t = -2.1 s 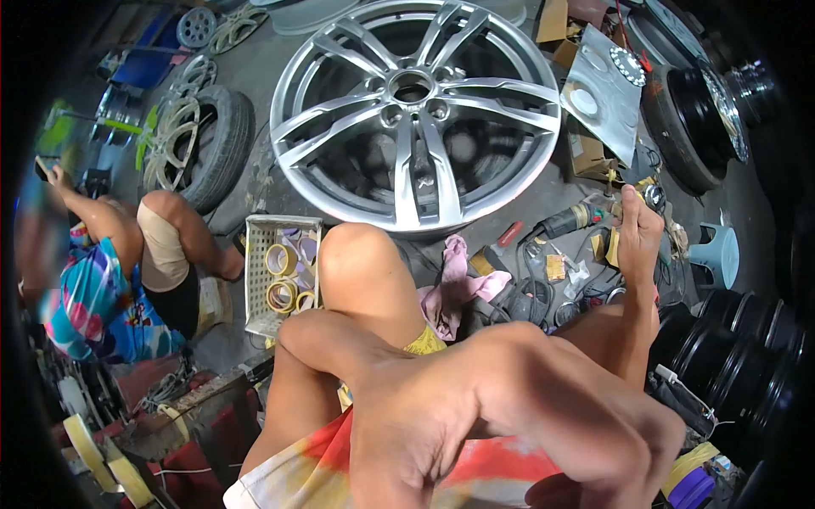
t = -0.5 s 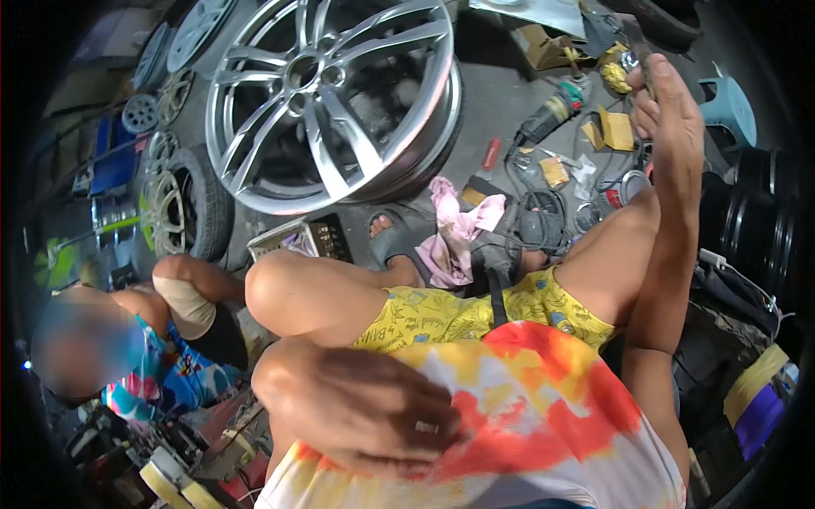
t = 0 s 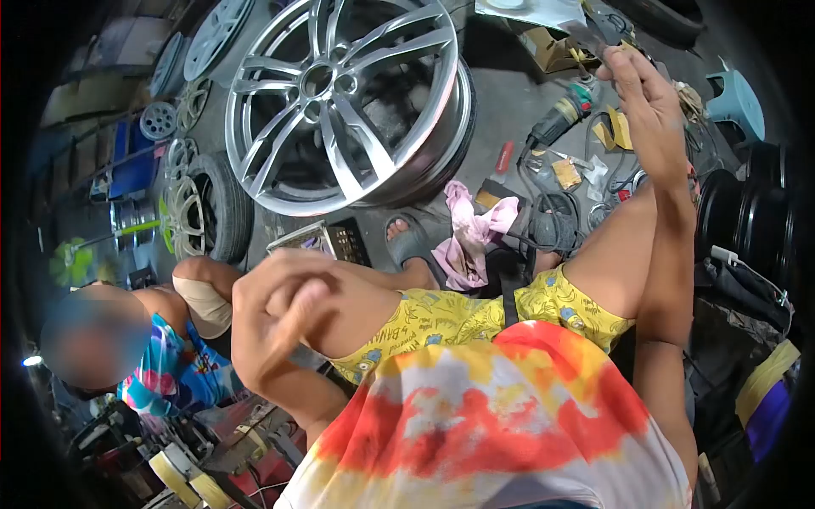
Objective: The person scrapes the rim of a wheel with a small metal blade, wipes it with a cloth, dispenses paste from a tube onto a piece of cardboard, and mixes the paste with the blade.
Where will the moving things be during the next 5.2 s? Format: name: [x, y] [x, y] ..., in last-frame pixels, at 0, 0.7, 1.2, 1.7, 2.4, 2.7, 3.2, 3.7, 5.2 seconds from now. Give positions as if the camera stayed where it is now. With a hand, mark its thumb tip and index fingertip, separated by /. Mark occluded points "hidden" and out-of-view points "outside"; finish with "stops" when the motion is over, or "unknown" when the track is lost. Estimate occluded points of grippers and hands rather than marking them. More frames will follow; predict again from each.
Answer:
small metal blade: [599, 36] [554, 51] [521, 61] [511, 33] [339, 235] [286, 307] [278, 332] [281, 323] [276, 335]
left hand: [327, 286]/[325, 275] [256, 249]/[283, 260] [234, 238]/[247, 225] [268, 343]/[242, 293] [282, 368]/[247, 322] [289, 372]/[264, 357] [288, 370]/[243, 350] [290, 371]/[263, 361] [273, 370]/[256, 365]
right hand: [619, 49]/[604, 62] [579, 55]/[570, 71] [542, 62]/[540, 78] [533, 51]/[518, 52] [367, 238]/[363, 239] [297, 303]/[317, 311] [286, 326]/[310, 327] [287, 318]/[313, 321] [286, 328]/[311, 340]

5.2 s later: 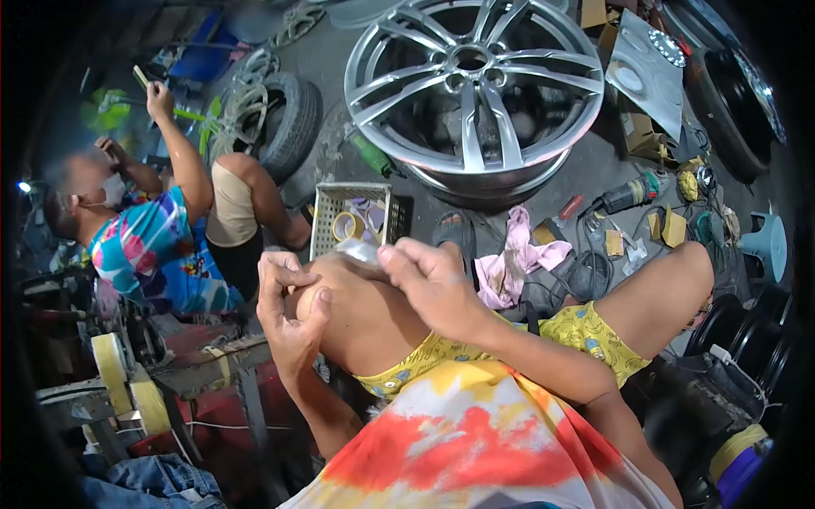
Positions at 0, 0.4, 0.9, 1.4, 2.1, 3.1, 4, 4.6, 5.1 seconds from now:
small metal blade: [362, 252] [460, 212] [662, 171] [693, 125] [712, 141] [726, 145] [725, 148] [701, 147] [720, 150]
left hand: [329, 291]/[310, 277] [343, 242]/[356, 234] [374, 187]/[371, 182] [492, 287]/[482, 274] [504, 284]/[496, 269] [510, 283]/[499, 269] [512, 280]/[505, 266] [546, 282]/[543, 264] [516, 273]/[510, 258]
right hand: [386, 247]/[396, 275] [490, 216]/[484, 255] [674, 178]/[655, 195] [697, 146]/[687, 140] [708, 165]/[706, 154] [725, 167]/[724, 154] [722, 171]/[722, 159] [701, 166]/[701, 160] [718, 171]/[718, 162]

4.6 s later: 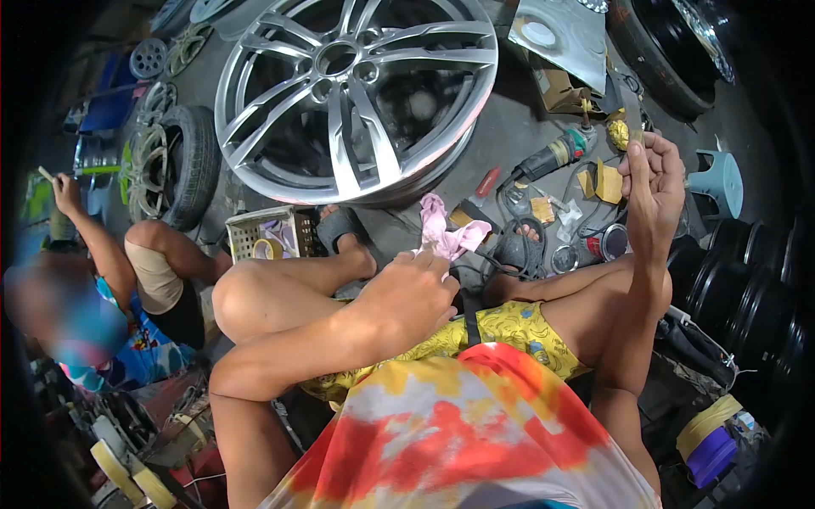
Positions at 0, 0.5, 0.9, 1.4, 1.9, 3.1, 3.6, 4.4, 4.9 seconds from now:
small metal blade: [633, 117] [660, 124] [693, 160] [703, 171] [707, 159] [627, 250] [642, 235] [683, 184] [468, 146]
small stained cardboard piece: [542, 210] [542, 210] [542, 210] [542, 210] [546, 212] [588, 135] [464, 166] [433, 105] [380, 105]
left hand: [448, 308]/[443, 286] [423, 290]/[415, 273] [455, 249]/[449, 238] [537, 207]/[533, 198] [544, 206]/[533, 194] [561, 120]/[564, 103] [433, 153]/[434, 134] [417, 96]/[412, 90] [367, 101]/[374, 90]
right hand: [633, 141]/[634, 132] [659, 153]/[658, 138] [690, 176]/[691, 165] [703, 178]/[703, 174] [711, 161]/[711, 162] [631, 250]/[633, 246] [616, 239]/[616, 231] [701, 212]/[699, 193] [525, 156]/[519, 129]

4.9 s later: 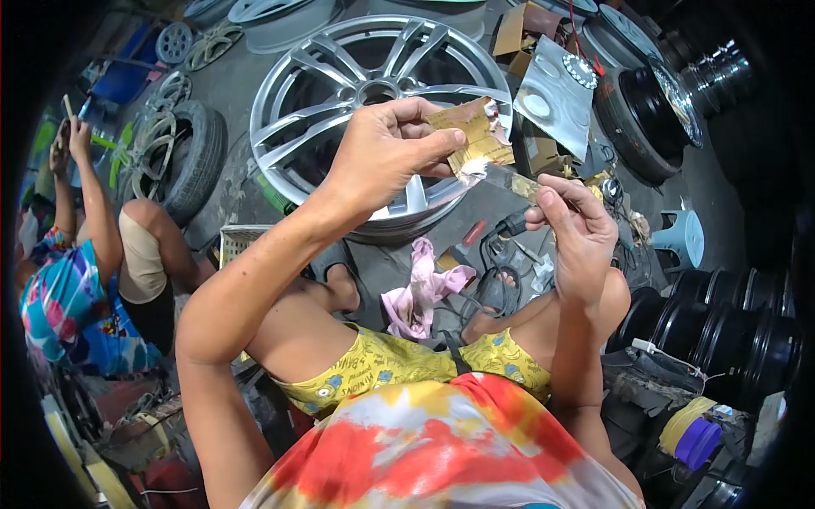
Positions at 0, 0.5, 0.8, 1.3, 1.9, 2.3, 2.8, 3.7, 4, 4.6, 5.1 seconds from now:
small metal blade: [509, 181] [499, 177] [502, 187] [502, 190] [482, 206] [508, 197] [512, 180] [490, 185] [521, 187] [506, 202] [511, 201]
small stained cardboard piece: [474, 136] [476, 128] [497, 142] [473, 130] [489, 151] [465, 139] [487, 145] [492, 137] [464, 161] [469, 187] [471, 173]
left hand: [464, 131]/[459, 126] [461, 123]/[457, 122] [479, 137]/[470, 135] [455, 122]/[447, 116] [468, 144]/[466, 135] [458, 133]/[448, 125] [477, 150]/[463, 136] [468, 137]/[458, 134] [455, 156]/[450, 150] [462, 174]/[453, 179] [461, 159]/[455, 161]
right hand: [548, 191]/[544, 174] [519, 203]/[534, 197] [505, 206]/[518, 181] [514, 211]/[521, 188] [501, 210]/[490, 201] [530, 206]/[509, 195] [522, 205]/[525, 177] [498, 209]/[512, 187] [531, 210]/[534, 194] [528, 218]/[529, 203] [523, 218]/[526, 202]

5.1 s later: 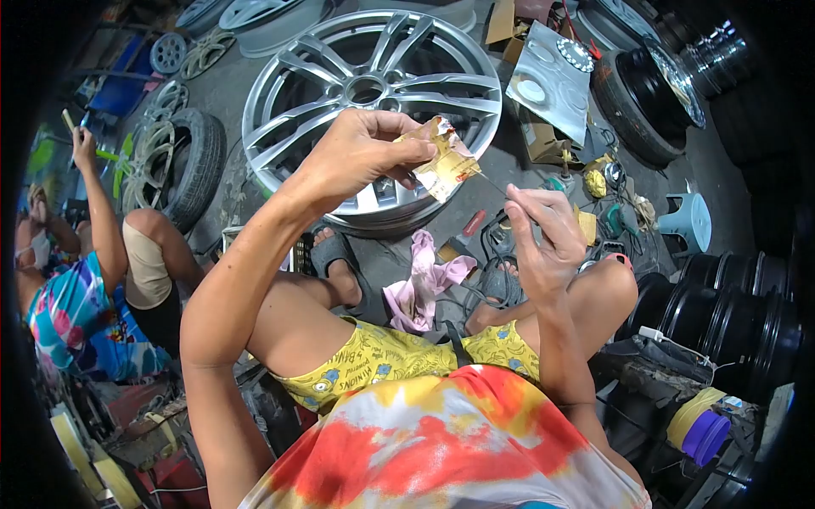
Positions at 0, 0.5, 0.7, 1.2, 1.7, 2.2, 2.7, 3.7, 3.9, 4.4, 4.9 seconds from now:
small metal blade: [494, 186] [474, 194] [503, 182] [502, 173] [487, 171] [480, 169] [483, 168] [461, 184] [464, 182] [486, 173] [480, 177]
small stained cardboard piece: [442, 159] [445, 157] [448, 156] [454, 132] [461, 130] [469, 136] [454, 135] [439, 180] [439, 177] [440, 164] [439, 173]
left hand: [436, 146]/[433, 149] [438, 144]/[438, 147] [434, 141]/[437, 145] [431, 128]/[433, 131] [439, 131]/[435, 134] [445, 133]/[441, 130] [445, 149]/[446, 113] [435, 165]/[449, 158] [429, 165]/[448, 159] [429, 145]/[434, 150] [434, 150]/[438, 155]
right hand: [508, 203]/[509, 186] [496, 207]/[490, 192] [517, 196]/[507, 188] [520, 198]/[522, 180] [504, 190]/[506, 170] [499, 192]/[499, 172] [501, 187]/[501, 167] [480, 211]/[479, 188] [483, 205]/[483, 189] [503, 193]/[500, 174] [499, 195]/[494, 181]

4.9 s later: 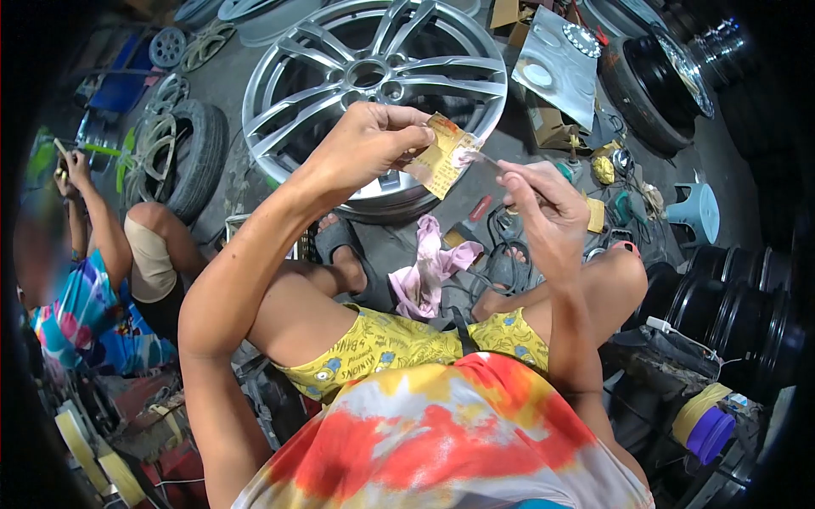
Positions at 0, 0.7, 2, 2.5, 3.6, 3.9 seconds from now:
small metal blade: [485, 159] [494, 174] [464, 163] [447, 171] [462, 186] [460, 166]
small stained cardboard piece: [442, 155] [338, 64] [427, 140] [421, 140] [432, 153] [429, 152]
left hand: [436, 132]/[441, 136] [305, 53]/[320, 47] [414, 115]/[427, 120] [410, 114]/[417, 113] [418, 126]/[424, 124] [418, 125]/[428, 135]
right hand: [505, 178]/[499, 164] [514, 189]/[504, 172] [478, 185]/[478, 158] [476, 191]/[470, 166] [480, 192]/[471, 178] [479, 190]/[479, 163]

